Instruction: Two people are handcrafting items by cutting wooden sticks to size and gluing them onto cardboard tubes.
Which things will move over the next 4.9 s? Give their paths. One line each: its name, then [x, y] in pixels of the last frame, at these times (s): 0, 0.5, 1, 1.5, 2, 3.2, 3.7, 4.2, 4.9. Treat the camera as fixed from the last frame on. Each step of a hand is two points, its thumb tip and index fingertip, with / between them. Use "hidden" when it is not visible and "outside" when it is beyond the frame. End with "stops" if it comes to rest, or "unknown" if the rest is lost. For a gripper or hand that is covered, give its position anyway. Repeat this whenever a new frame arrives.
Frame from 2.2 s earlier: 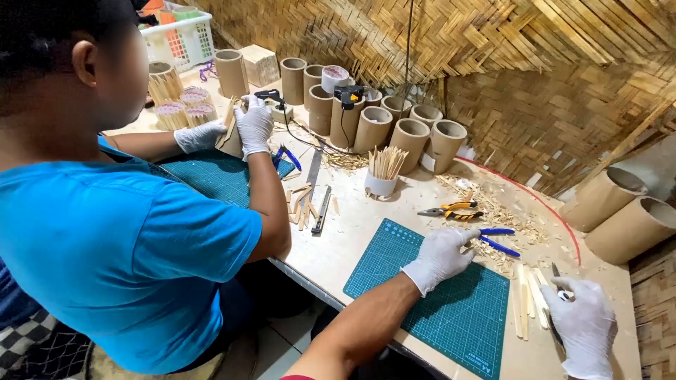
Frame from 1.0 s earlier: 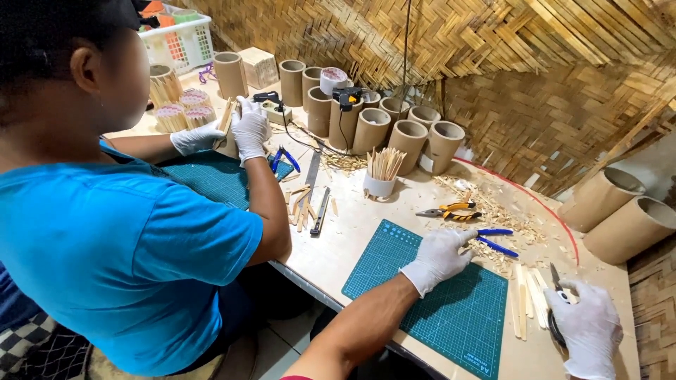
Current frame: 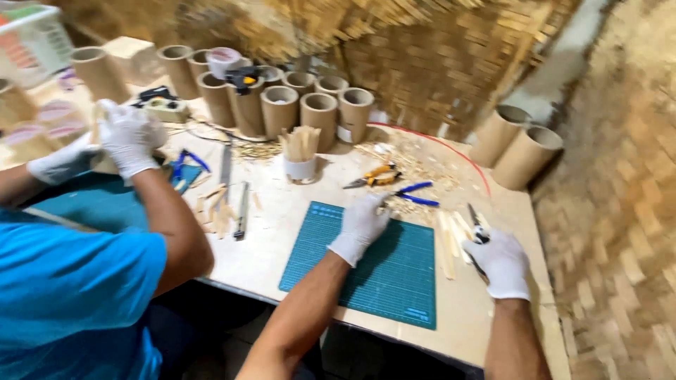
white cup of wooden sticks: [300, 158] [297, 154] [306, 159] [318, 156] [311, 153] [316, 150] [307, 151] [307, 166] [288, 153]
left hand: [388, 210]/[390, 194] [320, 158]/[270, 141] [328, 172]/[302, 155] [340, 159]/[293, 128] [320, 153]/[310, 142] [340, 155]/[303, 109] [316, 151]/[284, 117] [316, 155]/[310, 125] [310, 160]/[267, 122]
right hand: [461, 238]/[477, 240] [462, 230]/[482, 230] [461, 229]/[481, 231] [463, 230]/[482, 230] [463, 227]/[482, 230] [464, 229]/[483, 230] [462, 228]/[481, 230] [462, 228]/[482, 230] [481, 245]/[493, 238]

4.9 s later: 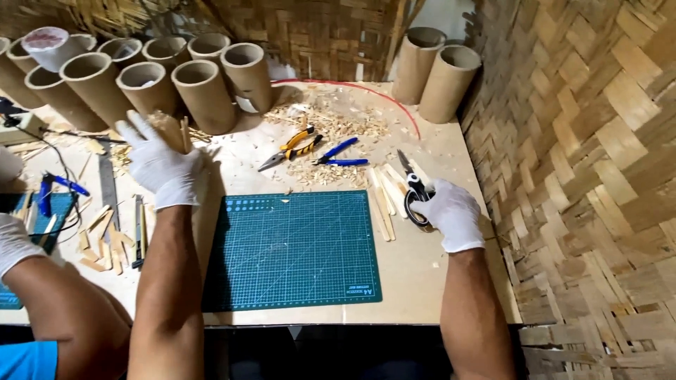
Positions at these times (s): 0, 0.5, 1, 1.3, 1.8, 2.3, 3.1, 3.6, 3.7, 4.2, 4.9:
black and white scissors: [416, 188] [431, 179] [430, 163] [402, 202] [323, 242] [306, 269] [340, 211] [398, 282] [399, 286] [366, 279] [369, 273]
left hand: [206, 149]/[128, 115] [369, 246]/[351, 195] [290, 285]/[260, 242] [230, 304]/[207, 293] [226, 311]/[212, 284] [227, 309]/[215, 285] [221, 311]/[214, 290] [209, 320]/[202, 292] [208, 315]/[202, 289] [211, 307]/[209, 285] [225, 298]/[220, 282]
right hand: [412, 205]/[424, 193] [432, 191]/[438, 173] [424, 176]/[431, 157] [402, 212]/[398, 184] [335, 259]/[328, 236] [321, 293]/[312, 268] [342, 231]/[346, 210] [402, 316]/[420, 261] [400, 311]/[425, 263] [373, 300]/[389, 259] [375, 298]/[390, 256]

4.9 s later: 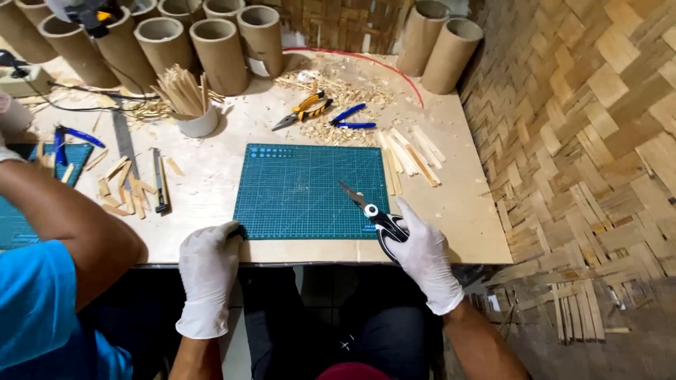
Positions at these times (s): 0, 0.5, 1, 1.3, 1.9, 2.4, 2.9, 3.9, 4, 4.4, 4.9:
black and white scissors: [376, 215] [376, 214] [375, 217] [376, 215] [431, 135] [430, 123] [431, 138] [429, 139] [430, 134] [390, 117] [372, 123]
flat wooden craft stick: hidden hidden hidden hidden hidden hidden hidden hidden hidden [389, 153] [349, 138]
left hand: [240, 239]/[237, 223] [242, 236]/[238, 229] [244, 238]/[239, 231] [241, 239]/[237, 234] [380, 218]/[372, 194] [414, 171]/[399, 160] [402, 167]/[408, 166] [350, 156]/[371, 122] [361, 154]/[374, 123] [372, 144]/[368, 132] [339, 115]/[341, 118]
right hand: [381, 237]/[395, 200] [382, 229]/[394, 194] [382, 234]/[394, 201] [383, 234]/[395, 199] [419, 154]/[423, 136] [428, 138]/[432, 131] [431, 149]/[431, 139] [417, 158]/[424, 141] [420, 151]/[428, 135] [375, 138]/[387, 103] [361, 143]/[366, 116]

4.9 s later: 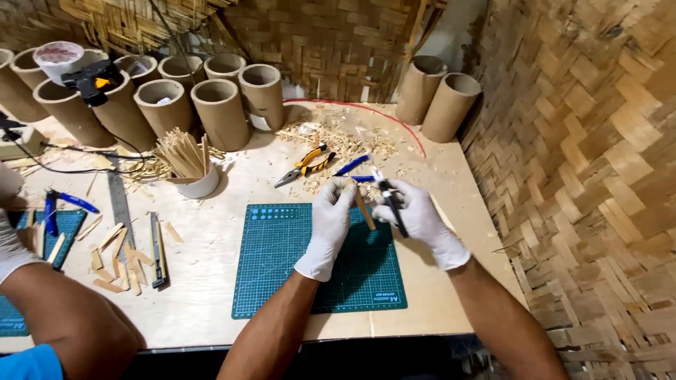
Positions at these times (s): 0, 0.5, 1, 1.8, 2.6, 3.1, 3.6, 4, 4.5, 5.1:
black and white scissors: [384, 190] [381, 206] [380, 212] [375, 213] [378, 213] stops
flat wooden craft stick: [362, 207] [353, 196] [359, 194] [353, 194] [355, 211] [357, 214] [357, 215] [358, 216] [357, 219] [361, 227]
left hand: [351, 184]/[353, 186] [348, 183]/[354, 184] [365, 188]/[362, 184] [357, 183]/[351, 177] [359, 185]/[358, 186] [363, 187]/[362, 188] [361, 190]/[361, 191] [360, 189]/[360, 193] [362, 189]/[361, 194] [369, 200]/[367, 205]
right hand: [375, 211]/[378, 182] [365, 220]/[366, 201] [365, 232]/[368, 209] [363, 232]/[365, 211] [366, 233]/[364, 216] [366, 234]/[365, 216] [366, 232]/[367, 214] [366, 233]/[366, 216] [369, 234]/[367, 220] [367, 235]/[367, 224]

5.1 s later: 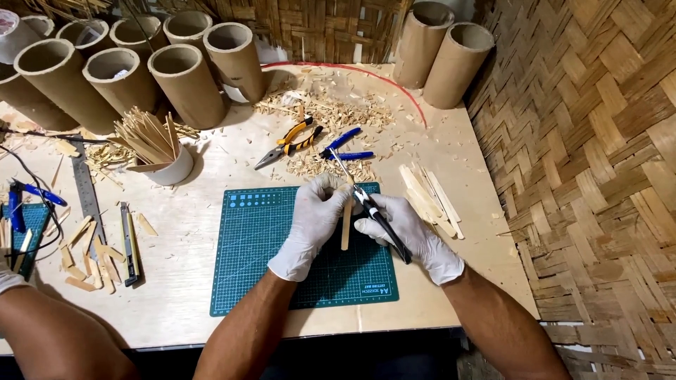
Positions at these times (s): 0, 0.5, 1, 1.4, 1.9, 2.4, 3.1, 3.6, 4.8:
black and white scissors: [368, 205] [367, 206] [366, 206] [367, 203] [372, 194] [413, 169] [437, 155] [423, 163] [367, 200]
flat wooden craft stick: [346, 217] [345, 218] [346, 218] [346, 222] [350, 204] [362, 175] [375, 172] [363, 195] [343, 179]
left hand: [356, 186]/[354, 192] [356, 184]/[355, 191] [355, 184]/[354, 192] [355, 189]/[353, 194] [342, 171]/[342, 176] [338, 169]/[335, 175] [343, 177]/[340, 180] [367, 198]/[362, 175] [344, 177]/[342, 163]
right hand: [353, 226]/[354, 214] [354, 225]/[353, 210] [351, 226]/[352, 214] [353, 224]/[355, 215] [350, 213]/[355, 195] [380, 180]/[392, 159] [404, 165]/[420, 145] [398, 176]/[410, 148] [350, 216]/[352, 204]

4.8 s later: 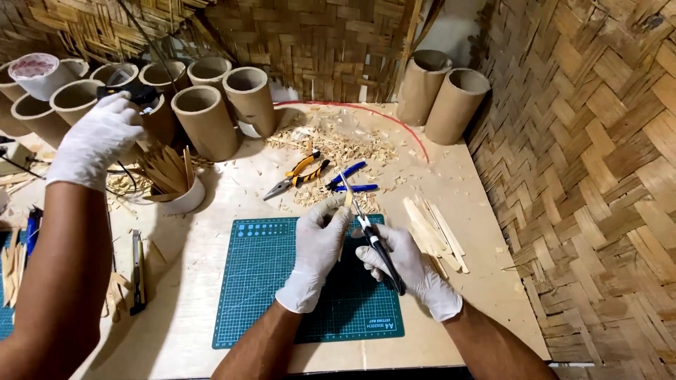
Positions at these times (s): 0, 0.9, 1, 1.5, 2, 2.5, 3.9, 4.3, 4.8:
black and white scissors: [370, 232] [368, 231] [368, 231] [370, 232] [372, 231] [372, 231] [372, 232] [374, 229] [442, 193]
flat wooden craft stick: [346, 212] [345, 226] [345, 227] [347, 230] [352, 237] [352, 238] [351, 244] [348, 240] [333, 235]
left hand: [348, 210]/[346, 196] [350, 208]/[346, 197] [350, 209]/[345, 197] [353, 210]/[347, 200] [358, 218]/[353, 206] [356, 217]/[353, 205] [357, 220]/[354, 209] [352, 215]/[347, 202] [339, 214]/[340, 211]
right hand: [353, 248]/[355, 236] [351, 249]/[354, 238] [352, 248]/[355, 238] [355, 251]/[358, 241] [355, 246]/[366, 247] [356, 247]/[365, 245] [355, 244]/[365, 244] [354, 237]/[360, 236] [433, 204]/[437, 190]

